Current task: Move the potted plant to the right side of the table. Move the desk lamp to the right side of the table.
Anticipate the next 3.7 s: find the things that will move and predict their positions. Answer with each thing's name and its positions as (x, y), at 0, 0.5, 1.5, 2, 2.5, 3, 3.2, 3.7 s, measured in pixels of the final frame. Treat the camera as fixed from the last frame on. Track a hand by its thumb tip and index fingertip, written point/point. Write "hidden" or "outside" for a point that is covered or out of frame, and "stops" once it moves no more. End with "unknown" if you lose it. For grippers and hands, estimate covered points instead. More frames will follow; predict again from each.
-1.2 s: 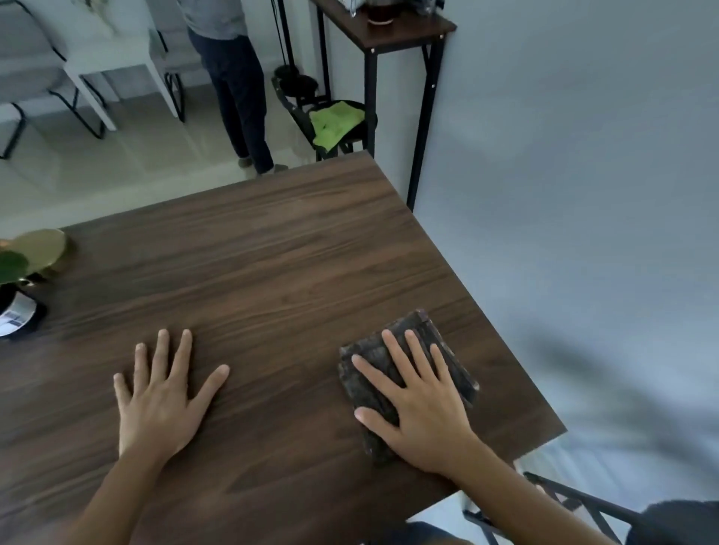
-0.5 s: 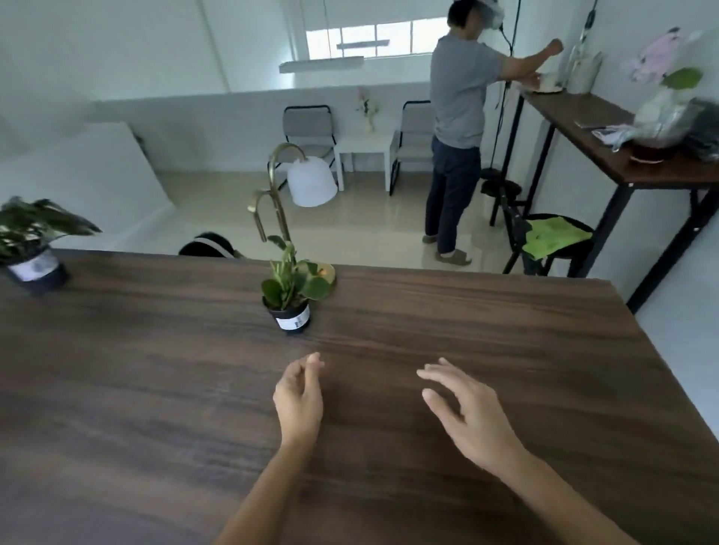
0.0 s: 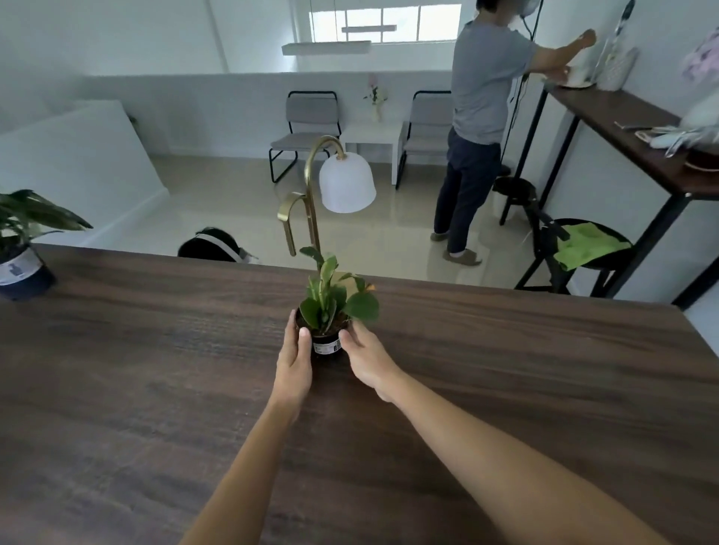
small leafy plant in black pot: (326, 324) (559, 292) (692, 306) stops
brass desk lamp with white shade: (316, 225) (316, 225) (316, 225) (318, 233) (330, 231) (431, 240) (505, 255) (649, 252)
left hand: (309, 325)/(301, 308) (552, 295)/(530, 268) (517, 336)/(498, 306) (357, 312)/(312, 301) (354, 302)/(322, 288) (427, 331)/(413, 302) (482, 347)/(471, 315) (592, 342)/(582, 312)
right hand: (338, 331)/(338, 314) (578, 301)/(577, 281) (590, 337)/(584, 331) (363, 289)/(356, 281) (379, 299)/(375, 284) (451, 343)/(447, 323) (500, 351)/(505, 326) (612, 356)/(619, 332)

